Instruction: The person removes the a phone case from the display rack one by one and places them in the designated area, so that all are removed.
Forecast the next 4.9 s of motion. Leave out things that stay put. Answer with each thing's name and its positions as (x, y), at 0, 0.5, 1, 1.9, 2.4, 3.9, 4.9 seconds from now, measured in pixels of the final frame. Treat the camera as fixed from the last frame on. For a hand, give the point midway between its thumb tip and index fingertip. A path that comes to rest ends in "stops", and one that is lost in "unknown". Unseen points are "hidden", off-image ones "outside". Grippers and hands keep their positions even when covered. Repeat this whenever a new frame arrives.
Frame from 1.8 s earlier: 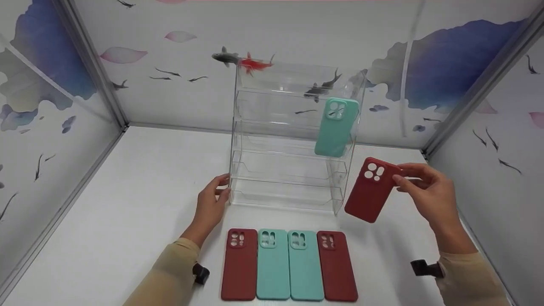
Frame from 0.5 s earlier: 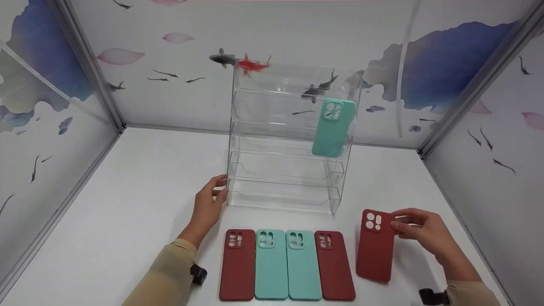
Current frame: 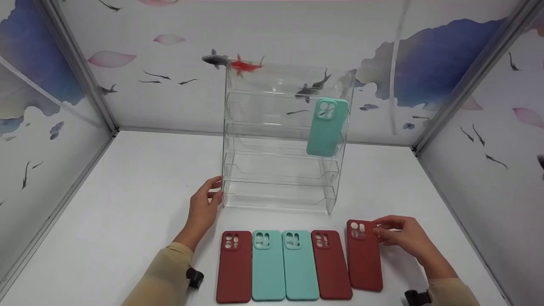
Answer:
right hand: (375, 225) (369, 229) (367, 234) (367, 238) (362, 213) (350, 104) (349, 111)

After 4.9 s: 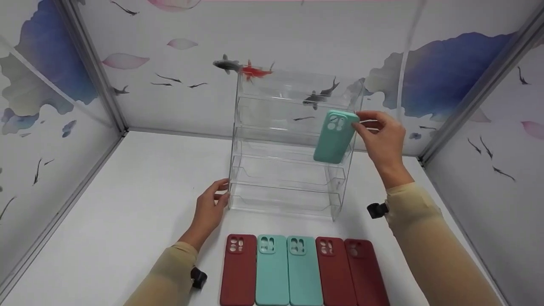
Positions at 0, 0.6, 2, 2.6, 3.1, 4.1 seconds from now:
mint green phone case: (336, 137) (337, 131) (346, 164) (364, 186) (381, 205) (400, 256)
right hand: (358, 119) (362, 119) (376, 148) (391, 168) (406, 185) (414, 226)

